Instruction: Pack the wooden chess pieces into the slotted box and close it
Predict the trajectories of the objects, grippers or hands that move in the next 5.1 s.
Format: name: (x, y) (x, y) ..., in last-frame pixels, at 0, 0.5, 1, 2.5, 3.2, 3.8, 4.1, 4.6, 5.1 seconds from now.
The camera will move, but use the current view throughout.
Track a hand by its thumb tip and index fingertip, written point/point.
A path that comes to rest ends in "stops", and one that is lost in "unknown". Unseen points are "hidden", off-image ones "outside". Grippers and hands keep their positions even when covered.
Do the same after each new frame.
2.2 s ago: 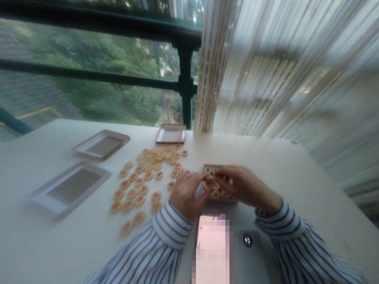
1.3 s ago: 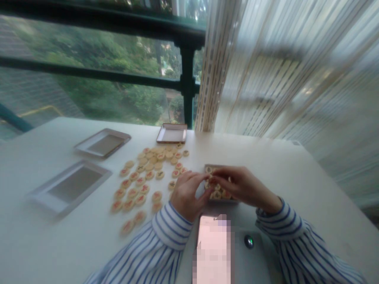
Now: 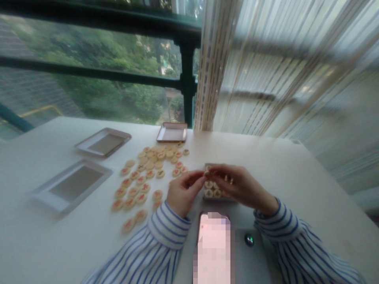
round wooden chess piece with red character: (207, 174) (207, 175) (207, 178) (217, 186) (217, 190) stops
right hand: (214, 180)/(206, 173) (214, 185)/(206, 177) (211, 186)/(207, 180) (219, 190)/(219, 188) (219, 193)/(221, 193) stops

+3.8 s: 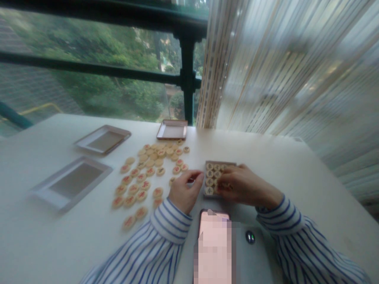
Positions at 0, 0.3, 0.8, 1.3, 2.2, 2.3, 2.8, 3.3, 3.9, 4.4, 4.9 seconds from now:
right hand: (221, 192)/(222, 191) (221, 192)/(223, 192) (222, 192)/(222, 192) (221, 193)/(223, 193) (223, 186)/(224, 184) (226, 179)/(226, 180) (229, 169)/(230, 171) (229, 169)/(230, 172) (224, 176)/(226, 180) (211, 189)/(213, 194) (186, 202)/(190, 206)

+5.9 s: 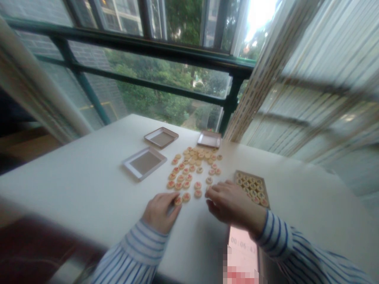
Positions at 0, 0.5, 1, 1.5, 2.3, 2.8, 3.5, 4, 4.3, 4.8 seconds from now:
round wooden chess piece with red character: (178, 201) (179, 200) (189, 198) (204, 197) (225, 189) (235, 183) (239, 179) stops
left hand: (179, 204)/(179, 195) (180, 203)/(180, 194) (190, 201)/(191, 192) (204, 199)/(205, 190) (226, 194)/(228, 184) (236, 187)/(238, 178) (240, 183)/(240, 173) (239, 185)/(241, 176) (240, 183)/(238, 175) (239, 178)/(237, 178)
right hand: (210, 203)/(212, 203) (214, 202)/(214, 202) (222, 201)/(222, 201) (234, 198)/(231, 197) (247, 189)/(244, 189) (249, 185)/(248, 186) (248, 181)/(244, 181) (244, 182)/(238, 179) (246, 180)/(240, 179) (244, 183)/(240, 182)

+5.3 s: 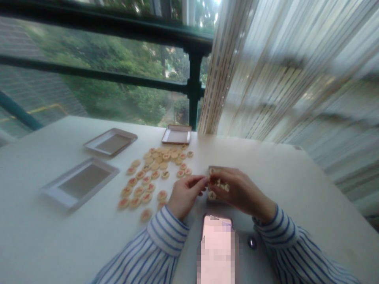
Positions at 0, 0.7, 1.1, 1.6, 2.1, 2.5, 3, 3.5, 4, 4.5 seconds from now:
round wooden chess piece with red character: (210, 182) (213, 186) (212, 190) (211, 193) stops
right hand: (212, 187)/(211, 184) (215, 193)/(215, 190) (215, 198)/(214, 195) (213, 197)/(214, 196) (213, 198)/(216, 198) (214, 197)/(215, 196) (214, 198)/(215, 197) (214, 197)/(215, 196) (214, 198)/(215, 196) (215, 198)/(216, 193)

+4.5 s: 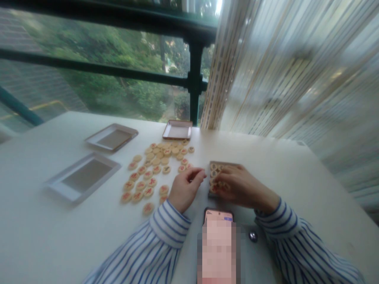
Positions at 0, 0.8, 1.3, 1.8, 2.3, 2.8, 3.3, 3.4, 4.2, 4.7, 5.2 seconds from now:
round wooden chess piece with red character: (148, 208) (148, 208) (148, 208) (148, 208) (148, 208) (149, 210) (150, 208) (150, 208) (154, 205) (166, 200) (181, 193)
left hand: (204, 174)/(205, 173) (196, 173)/(196, 170) (157, 183)/(160, 178) (139, 194)/(142, 187) (142, 208)/(141, 196) (148, 215)/(148, 201) (149, 213)/(151, 200) (150, 212)/(151, 200) (153, 211)/(155, 200) (167, 204)/(170, 192) (181, 199)/(184, 186)
right hand: (216, 193)/(217, 187) (222, 181)/(220, 179) (214, 190)/(215, 192) (207, 193)/(206, 193) (206, 181)/(198, 177) (187, 197)/(186, 197) (180, 206)/(181, 205) (181, 206)/(182, 205) (189, 204)/(186, 201) (201, 197)/(195, 192) (212, 190)/(207, 188)

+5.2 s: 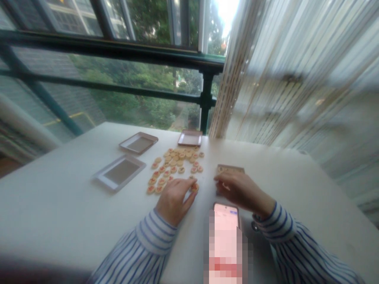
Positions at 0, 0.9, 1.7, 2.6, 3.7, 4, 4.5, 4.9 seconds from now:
round wooden chess piece with red character: (195, 187) (213, 178) (220, 174) stops
left hand: (195, 191)/(198, 181) (213, 182)/(215, 172) (220, 178)/(219, 167) (221, 181)/(221, 171) (218, 174)/(217, 172) stops
right hand: (219, 186)/(216, 184) (227, 178)/(226, 181) (228, 173)/(226, 173) (225, 176)/(219, 175) (225, 174)/(220, 175) (223, 176)/(218, 169) (223, 175)/(218, 172) (224, 174)/(220, 172)

